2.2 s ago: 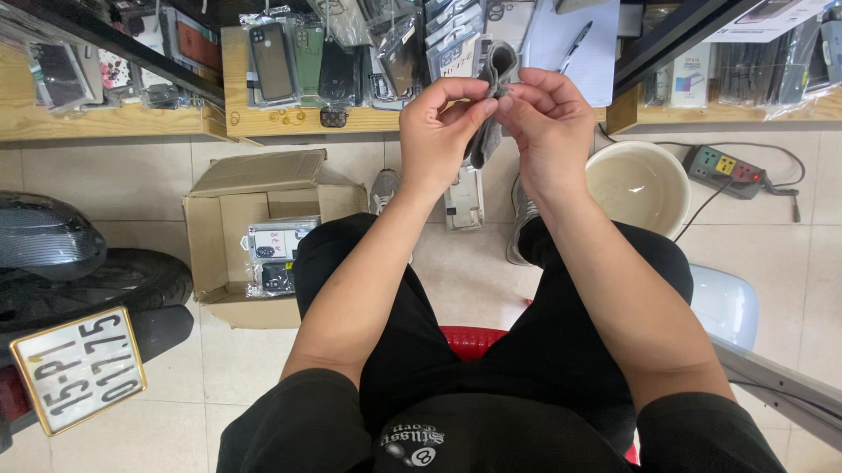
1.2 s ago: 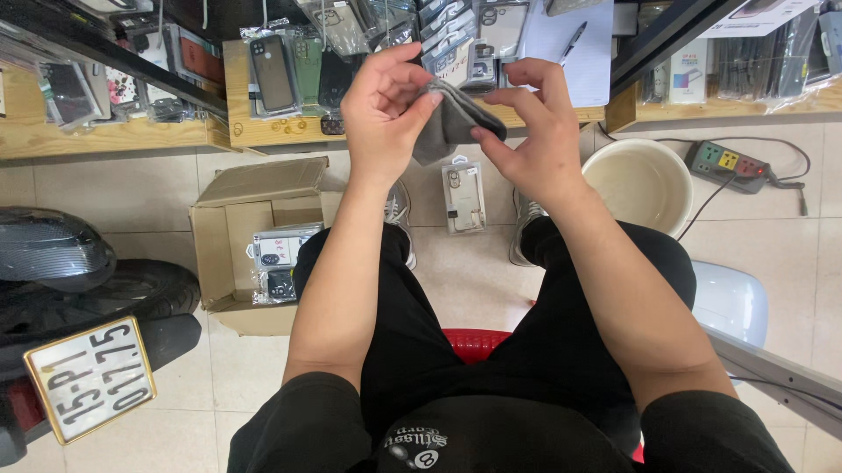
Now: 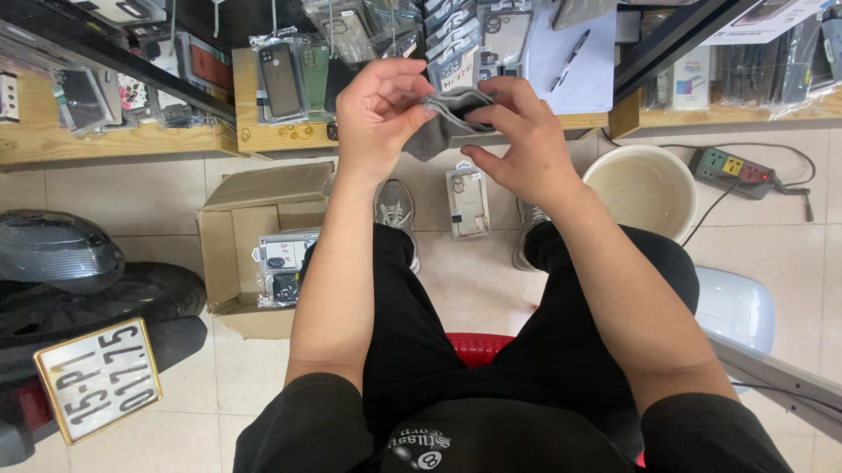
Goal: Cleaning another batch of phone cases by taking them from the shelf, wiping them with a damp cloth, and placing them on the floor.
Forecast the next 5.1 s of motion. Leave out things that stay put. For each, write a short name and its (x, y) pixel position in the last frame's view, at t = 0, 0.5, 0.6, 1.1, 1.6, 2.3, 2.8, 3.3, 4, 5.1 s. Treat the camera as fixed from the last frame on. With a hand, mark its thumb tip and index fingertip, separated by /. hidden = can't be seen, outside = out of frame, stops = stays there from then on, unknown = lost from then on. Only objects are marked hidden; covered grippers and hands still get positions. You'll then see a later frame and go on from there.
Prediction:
gray cleaning cloth: (447, 120) (469, 110) (473, 111) (477, 154) (473, 156) (439, 108) (442, 103) (450, 119) (493, 127) (450, 146)
left hand: (438, 112)/(421, 76) (423, 105)/(431, 75) (428, 101)/(442, 78) (435, 150)/(463, 125) (479, 135)/(468, 133) (400, 80)/(393, 88) (418, 85)/(406, 89) (430, 100)/(418, 101) (445, 146)/(438, 125) (460, 101)/(458, 102)
right hand: (467, 155)/(473, 126) (514, 114)/(514, 108) (518, 109)/(517, 104) (513, 130)/(507, 123) (490, 157)/(490, 111) (508, 101)/(509, 82) (492, 110)/(503, 97) (498, 101)/(500, 82) (520, 91)/(525, 97) (468, 122)/(455, 113)

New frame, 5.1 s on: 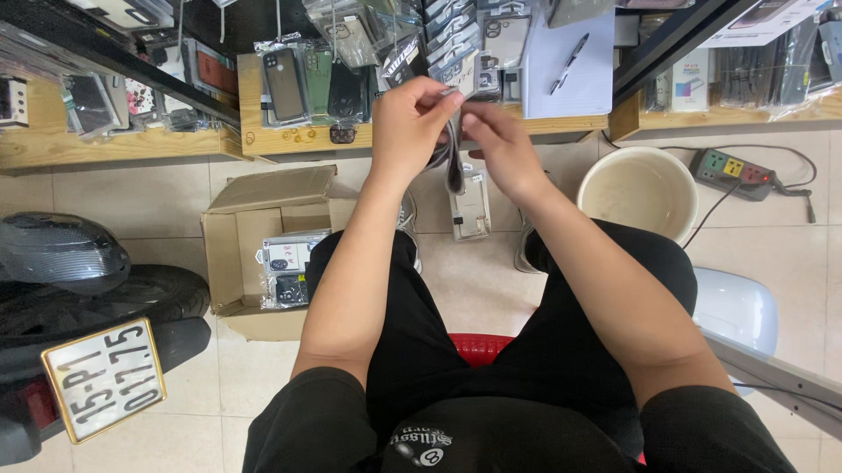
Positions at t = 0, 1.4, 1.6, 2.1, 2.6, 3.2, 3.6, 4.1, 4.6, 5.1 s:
gray cleaning cloth: (451, 147) (481, 170) (478, 149) (459, 109) (495, 116) (461, 116) (470, 123) (480, 163) (473, 139) (487, 130)
left hand: (461, 103)/(459, 103) (490, 173)/(489, 122) (482, 148)/(469, 136) (495, 172)/(499, 170) (471, 115)/(438, 63) (414, 81)/(429, 82) (409, 84)/(426, 93) (467, 138)/(459, 127) (457, 101)/(443, 84) (446, 125)/(445, 109)
right hand: (469, 124)/(456, 115) (480, 155)/(487, 164) (492, 152)/(486, 128) (527, 88)/(467, 128) (538, 97)/(492, 90) (505, 108)/(499, 103) (498, 139)/(485, 109) (482, 169)/(485, 154) (510, 144)/(482, 109) (521, 125)/(525, 118)

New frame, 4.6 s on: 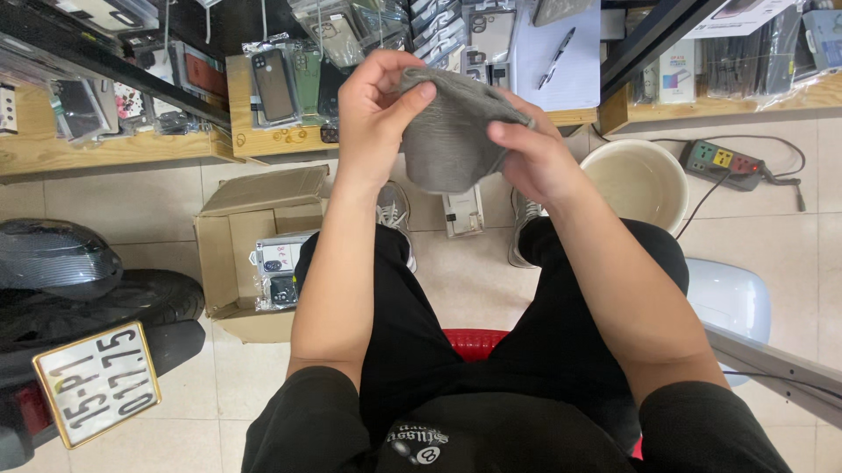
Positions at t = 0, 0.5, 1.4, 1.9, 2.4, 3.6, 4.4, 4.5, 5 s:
gray cleaning cloth: (455, 130) (469, 121) (519, 153) (515, 140) (499, 175) (544, 131) (564, 26) (530, 43) (526, 102)
cream phone case in clear box: (462, 212) (462, 212) (462, 212) (462, 212) (462, 212) (460, 202) (461, 84) (413, 59) (418, 101)
left hand: (437, 92)/(423, 76) (429, 118)/(426, 101) (454, 186)/(446, 175) (459, 161)/(437, 160) (492, 174)/(486, 160) (455, 227)/(450, 233) (453, 138)/(444, 85) (419, 121)/(409, 66) (423, 133)/(420, 97)
right hand: (491, 135)/(464, 101) (503, 115)/(506, 108) (527, 129)/(531, 116) (527, 125)/(544, 117) (506, 207)/(506, 158) (577, 112)/(545, 114) (606, 21)/(588, 10) (575, 33)/(562, 21) (549, 71)/(546, 61)

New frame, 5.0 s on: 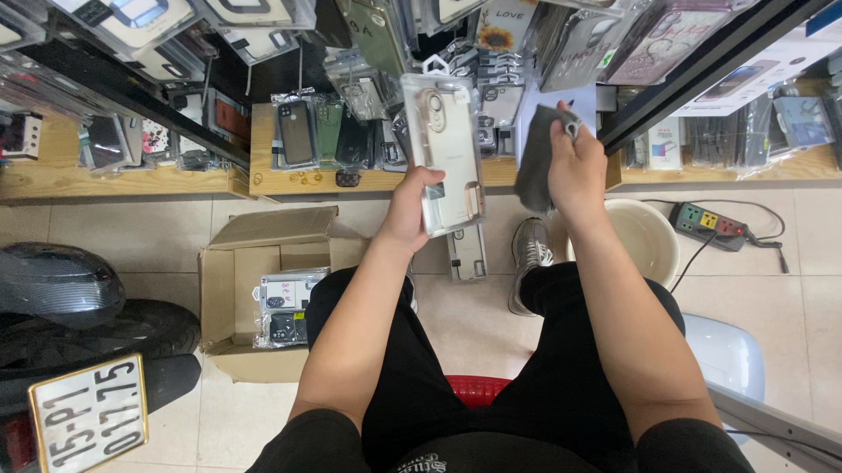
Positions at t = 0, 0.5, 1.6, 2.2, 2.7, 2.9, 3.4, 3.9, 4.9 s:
gray cleaning cloth: (539, 158) (490, 151) (550, 163) (455, 214) (419, 257) (470, 239) (491, 182) (472, 193) (498, 154)
cream phone case in clear box: (443, 151) (485, 241) (454, 177) (470, 156) (396, 152) (392, 152) (476, 259) (459, 257) (474, 220)
left hand: (448, 179)/(443, 148) (471, 191)/(516, 181) (429, 165)/(466, 137) (425, 184)/(465, 175) (345, 151)/(396, 118) (350, 145)/(406, 113) (470, 210)/(502, 183) (438, 185)/(485, 172) (461, 172)/(508, 165)
right hand: (562, 132)/(557, 123) (473, 212)/(486, 131) (589, 168)/(563, 147) (430, 270)/(433, 206) (414, 313)/(389, 271) (522, 262)/(499, 231) (491, 264)/(476, 192) (457, 262)/(439, 200) (519, 208)/(489, 140)

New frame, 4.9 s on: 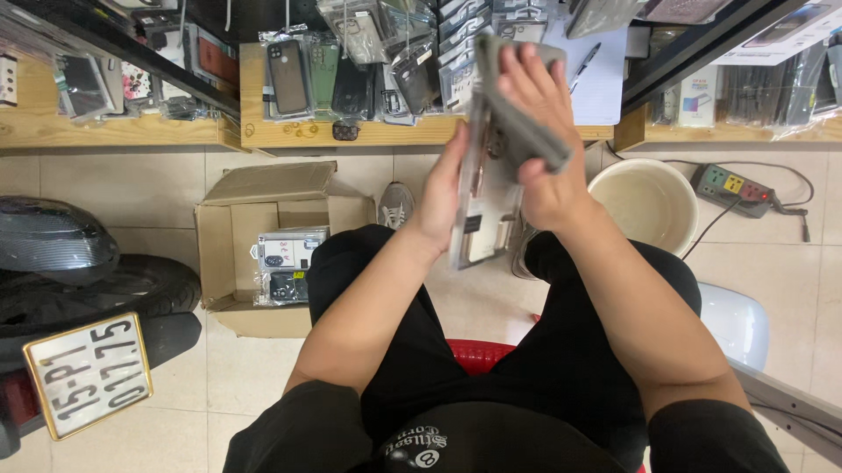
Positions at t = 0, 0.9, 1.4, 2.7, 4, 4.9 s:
gray cleaning cloth: (516, 105) (420, 216) (530, 153) (561, 135) (520, 178) (556, 138)
cream phone case in clear box: (483, 184) (382, 108) (409, 123) (484, 203) (460, 157) (492, 161)
left hand: (469, 127)/(526, 119) (316, 91)/(396, 57) (351, 82)/(401, 70) (478, 135)/(493, 108) (422, 109)/(419, 76) (446, 127)/(437, 85)
right hand: (537, 172)/(505, 87) (418, 282)/(386, 239) (596, 140)/(545, 121) (583, 202)/(551, 129) (536, 222)/(502, 158) (588, 129)/(564, 81)

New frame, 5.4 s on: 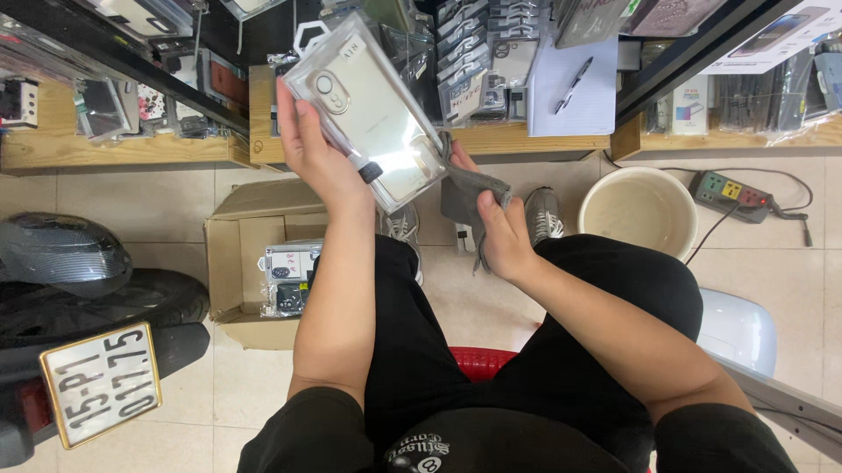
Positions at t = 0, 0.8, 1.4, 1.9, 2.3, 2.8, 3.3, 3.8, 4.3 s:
gray cleaning cloth: (468, 200) (548, 145) (476, 154) (421, 225) (417, 233) (519, 127) (458, 166) (448, 235) (507, 132)
cream phone case in clear box: (366, 114) (427, 121) (468, 162) (391, 112) (398, 113) (481, 177) (461, 123) (381, 119) (471, 163)
left hand: (302, 109)/(280, 89) (389, 126)/(454, 96) (457, 157)/(502, 137) (339, 117)/(421, 81) (348, 110)/(415, 85) (493, 132)/(510, 111) (426, 129)/(472, 120) (354, 103)/(362, 92) (498, 159)/(469, 112)
right hand: (484, 199)/(457, 164) (582, 145)/(548, 107) (468, 229)/(451, 155) (416, 284)/(391, 241) (420, 297)/(391, 245) (545, 173)/(511, 96) (444, 226)/(433, 159) (458, 234)/(418, 202) (514, 176)/(492, 118)

